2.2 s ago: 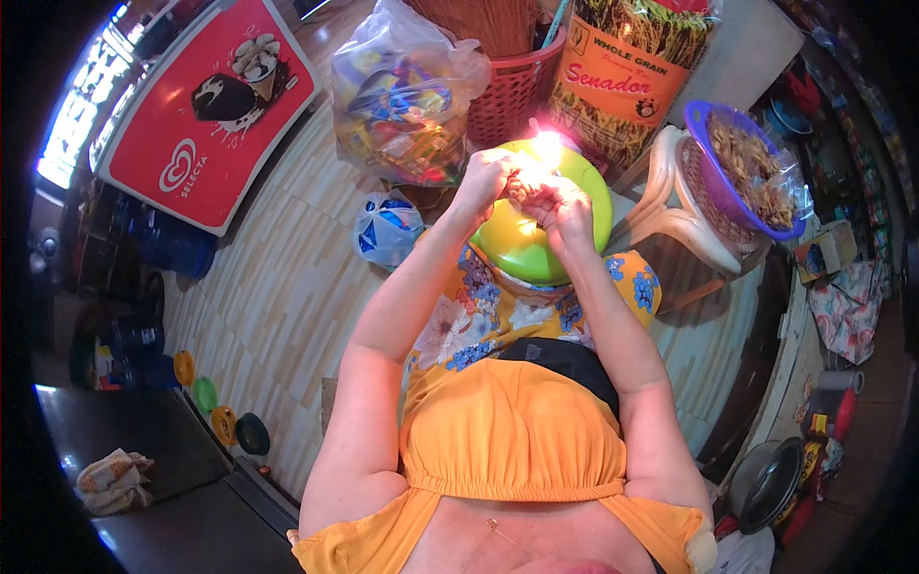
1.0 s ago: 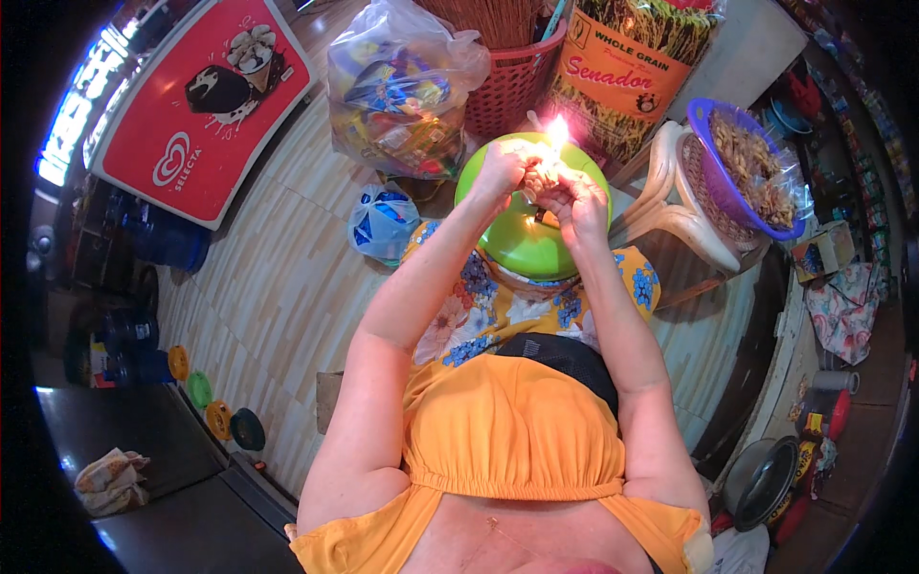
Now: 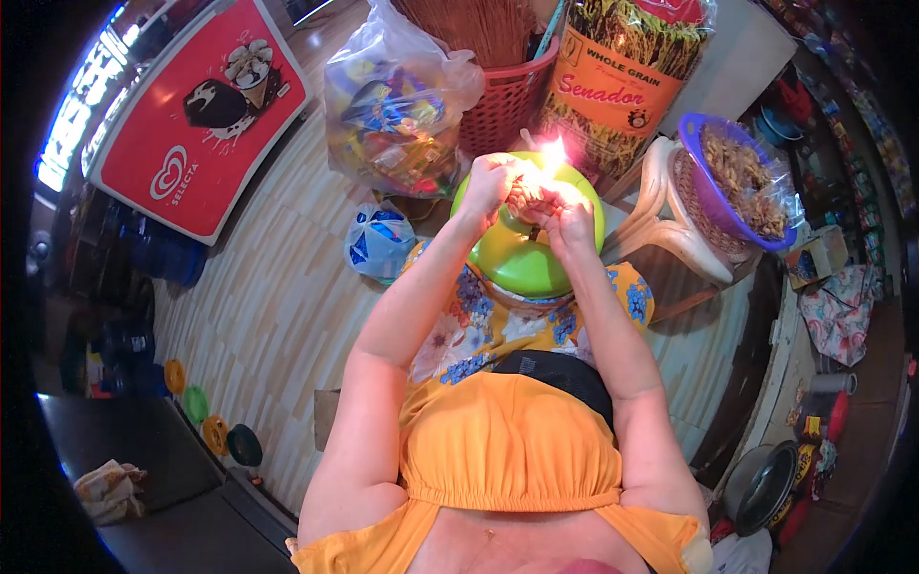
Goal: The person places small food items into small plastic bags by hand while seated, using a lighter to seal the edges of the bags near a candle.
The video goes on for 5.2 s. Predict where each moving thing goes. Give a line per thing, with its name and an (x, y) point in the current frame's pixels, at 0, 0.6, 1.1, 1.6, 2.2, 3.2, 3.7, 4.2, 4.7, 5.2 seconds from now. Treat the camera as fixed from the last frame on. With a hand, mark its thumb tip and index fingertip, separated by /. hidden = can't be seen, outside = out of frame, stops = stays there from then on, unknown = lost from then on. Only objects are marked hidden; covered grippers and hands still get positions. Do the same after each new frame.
small clear bag of nuts: (527, 192) (536, 198) (536, 206) (529, 223) (532, 197) (538, 210) (533, 241) (534, 229) (528, 211) (540, 264)
left hand: (523, 166)/(531, 172) (532, 169)/(543, 172) (534, 179)/(542, 183) (531, 191)/(536, 197) (526, 163)/(534, 171) (536, 180)/(541, 186) (526, 198)/(535, 207) (519, 192)/(525, 194) (514, 185)/(522, 181) (522, 229)/(531, 231)
right hand: (552, 187)/(543, 184) (560, 191)/(551, 186) (560, 199)/(553, 192) (550, 201)/(543, 201) (551, 184)/(544, 180) (559, 196)/(550, 194) (551, 220)/(548, 225) (546, 215)/(543, 218) (545, 192)/(540, 189) (555, 240)/(555, 247)

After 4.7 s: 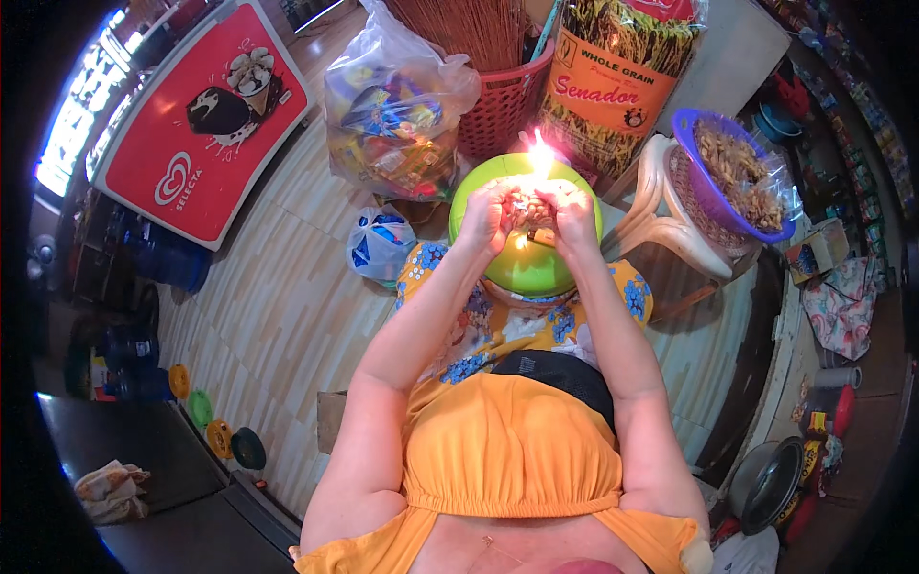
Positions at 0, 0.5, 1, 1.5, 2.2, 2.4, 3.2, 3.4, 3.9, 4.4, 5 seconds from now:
small clear bag of nuts: (527, 210) (524, 260) (802, 401) stops
small clear bag of nuts: hidden hidden hidden hidden (743, 203) (663, 238) (562, 254) (548, 252) (550, 271) (577, 320) (613, 344)
left hand: (512, 184)/(520, 180) (520, 227)/(529, 228) (485, 244)/(486, 238) (503, 252)/(505, 244) (569, 282)/(571, 266) (627, 286)/(622, 222) (558, 251)/(564, 237) (545, 230)/(553, 226) (555, 290)/(561, 262) (568, 341)/(586, 309) (600, 364)/(617, 341)
right hand: (542, 190)/(538, 187) (553, 237)/(553, 243) (789, 362)/(785, 352) (760, 254)/(769, 246) (759, 198)/(756, 201) (685, 214)/(682, 218) (573, 236)/(566, 232) (568, 232)/(561, 230) (614, 275)/(611, 267) (791, 473)/(787, 476) (752, 487)/(754, 485)

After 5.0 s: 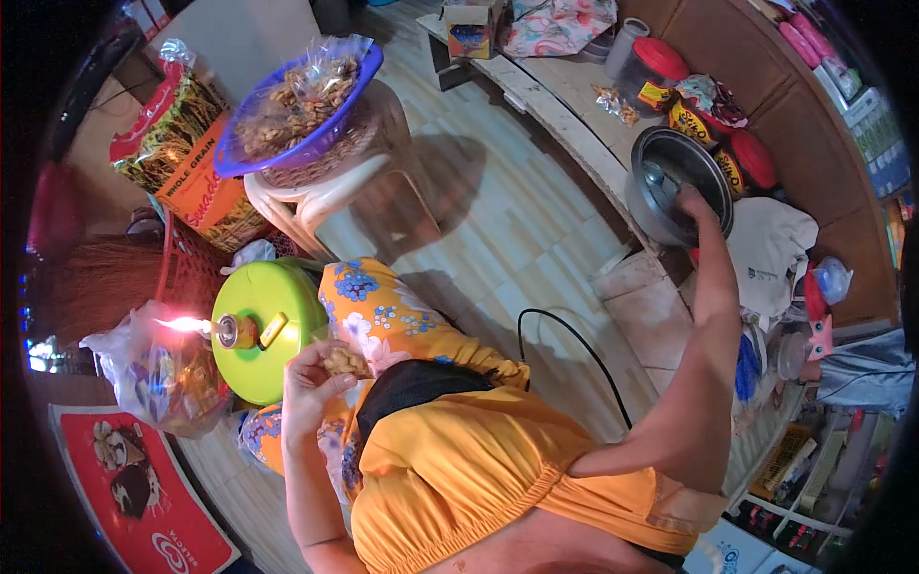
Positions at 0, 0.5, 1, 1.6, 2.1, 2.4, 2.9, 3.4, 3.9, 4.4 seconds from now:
small clear bag of nuts: (345, 360) (354, 369) (388, 332) (398, 317) (403, 315) (408, 314) (422, 307) (425, 302) (435, 292) (434, 290)
metal spoon: (663, 181) (662, 199) (670, 188) (670, 196) (667, 201) (657, 194) (661, 191) (656, 191) (656, 167) (512, 222)
left hand: (356, 383)/(346, 352) (365, 386)/(354, 352) (400, 353)/(395, 313) (409, 340)/(406, 299) (413, 336)/(410, 296) (418, 335)/(416, 299) (431, 330)/(432, 289) (433, 325)/(432, 286) (445, 314)/(443, 286) (448, 306)/(448, 278)
right hand: (673, 196)/(673, 191) (676, 197)/(671, 193) (693, 198)/(693, 195) (693, 201)/(693, 200) (694, 194)/(689, 189) (677, 199)/(675, 197) (682, 197)/(681, 192) (676, 200)/(677, 196) (682, 181)/(683, 179) (556, 201)/(558, 198)

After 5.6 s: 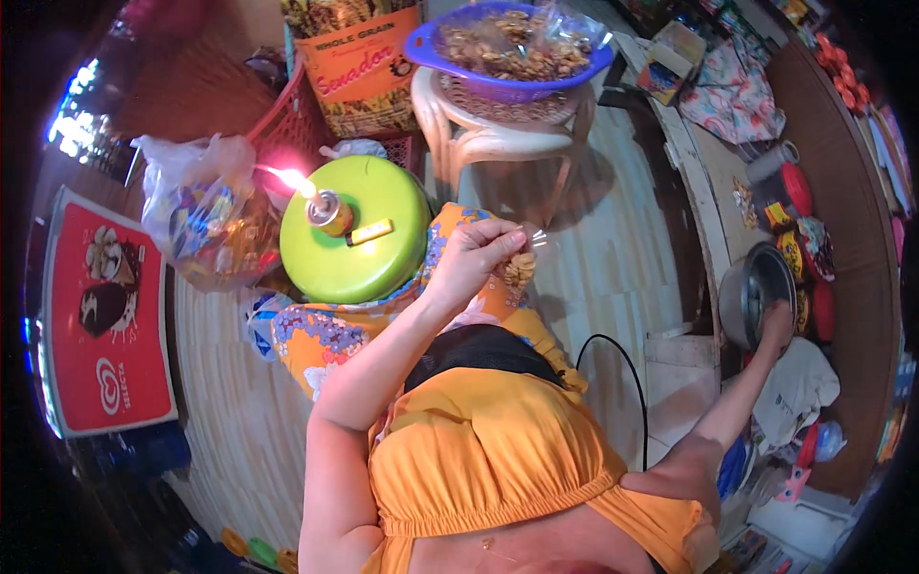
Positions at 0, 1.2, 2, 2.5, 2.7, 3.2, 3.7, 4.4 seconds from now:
small clear bag of nuts: (518, 264) (364, 266) (341, 259) (342, 260) (333, 262) (329, 255) (325, 251) (313, 235)
left hand: (521, 236)/(530, 244) (350, 241)/(354, 235) (323, 245)/(334, 241) (326, 245)/(336, 241) (318, 242)/(328, 240) (315, 235)/(323, 233) (307, 230)/(318, 229) (300, 217)/(307, 214)
right hand: (774, 308)/(777, 307) (362, 237)/(364, 240) (358, 236)/(344, 235) (340, 236)/(339, 238) (337, 241)/(336, 241) (330, 232)/(328, 235) (326, 222)/(327, 230) (322, 207)/(318, 211)

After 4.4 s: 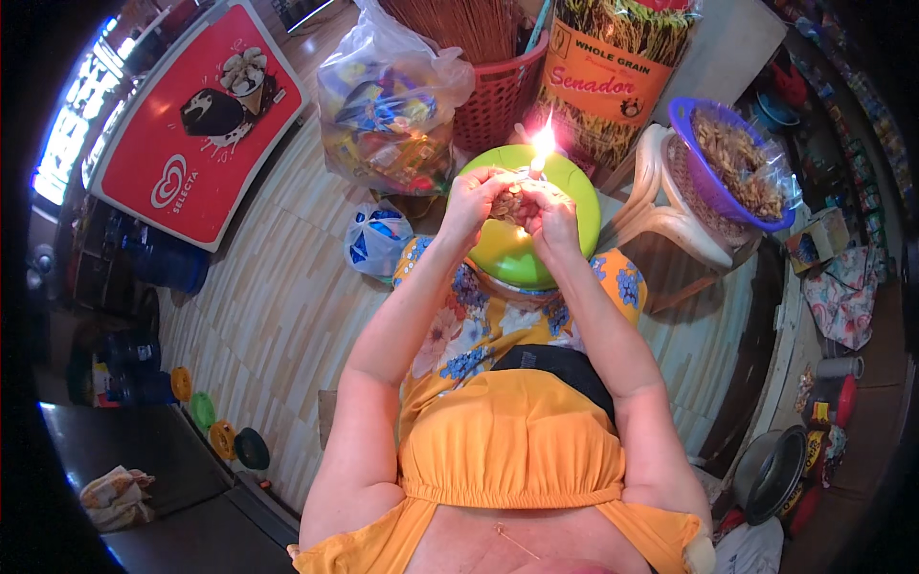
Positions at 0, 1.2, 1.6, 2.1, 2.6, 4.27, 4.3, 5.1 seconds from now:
small clear bag of nuts: (508, 201) (511, 179) (511, 174) (519, 185) (509, 200) (524, 199) (524, 199) (518, 180)
left hand: (509, 178)/(515, 179) (511, 156)/(517, 162) (516, 150)/(521, 159) (525, 164)/(532, 167) (509, 176)/(515, 179) (525, 180)/(532, 181) (525, 181)/(532, 181) (513, 151)/(519, 157)
right hand: (531, 183)/(525, 184) (532, 172)/(527, 172) (534, 168)/(530, 170) (539, 180)/(538, 180) (527, 189)/(524, 182) (548, 188)/(544, 186) (547, 189)/(543, 188) (539, 174)/(530, 174)

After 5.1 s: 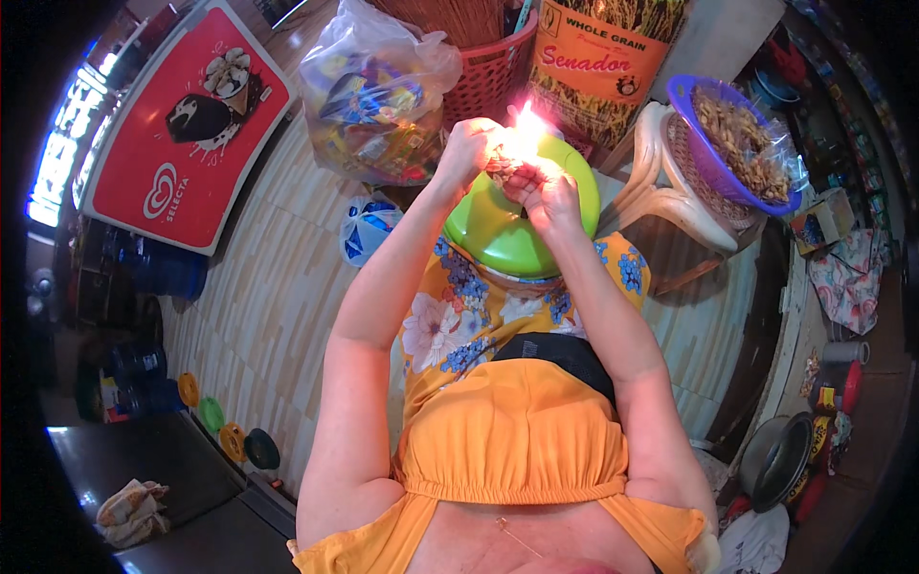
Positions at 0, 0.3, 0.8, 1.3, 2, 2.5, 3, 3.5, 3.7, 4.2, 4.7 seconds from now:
small clear bag of nuts: (511, 166) (513, 168) (515, 174) (519, 178) (522, 187) (520, 221) (520, 233) (516, 224) (521, 218) (521, 184) (527, 230)
left hand: (504, 137)/(512, 142) (512, 145)/(517, 151) (518, 155)/(521, 154) (521, 153)/(525, 159) (520, 161)/(521, 167) (520, 184)/(527, 196) (508, 207)/(516, 209) (503, 198)/(510, 200) (504, 192)/(508, 196) (509, 157)/(507, 160) (520, 204)/(523, 207)
right hand: (534, 159)/(524, 159) (537, 164)/(529, 161) (538, 170)/(532, 167) (544, 177)/(539, 175) (547, 181)/(544, 182) (542, 209)/(542, 213) (540, 212)/(539, 217) (529, 205)/(527, 210) (530, 193)/(529, 200) (534, 160)/(534, 158) (539, 207)/(537, 210)

